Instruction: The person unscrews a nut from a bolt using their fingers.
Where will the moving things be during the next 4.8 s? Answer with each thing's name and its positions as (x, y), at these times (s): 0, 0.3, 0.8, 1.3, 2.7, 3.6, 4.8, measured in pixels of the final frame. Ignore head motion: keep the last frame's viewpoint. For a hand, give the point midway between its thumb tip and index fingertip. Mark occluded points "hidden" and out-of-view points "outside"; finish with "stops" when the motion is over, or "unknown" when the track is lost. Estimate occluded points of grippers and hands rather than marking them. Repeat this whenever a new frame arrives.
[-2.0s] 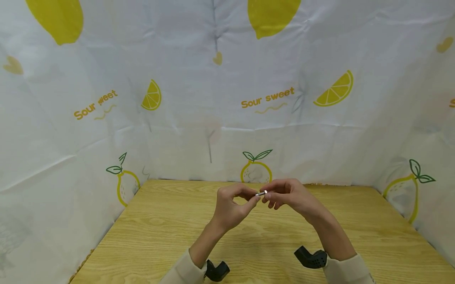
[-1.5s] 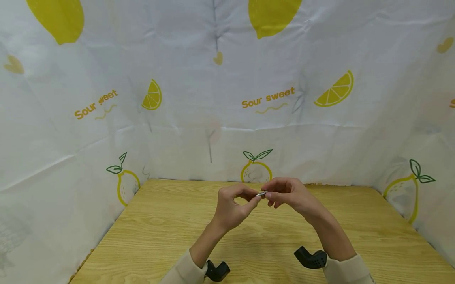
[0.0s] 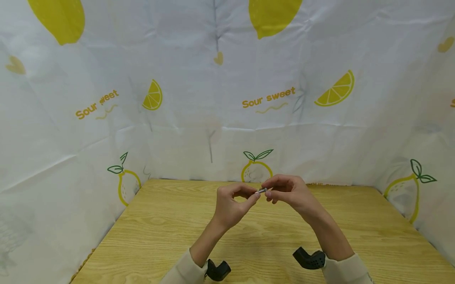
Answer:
small silver bolt: (260, 192) (260, 191) (260, 191) (260, 190) (261, 192) (261, 192) (255, 209)
small silver nut: (266, 189) (265, 189) (265, 189) (265, 189) (266, 190) (266, 190) (282, 186)
left hand: (264, 195) (263, 193) (264, 195) (264, 195) (264, 195) (264, 195) (259, 210)
right hand: (271, 192) (270, 190) (269, 193) (269, 192) (271, 191) (270, 192) (284, 188)

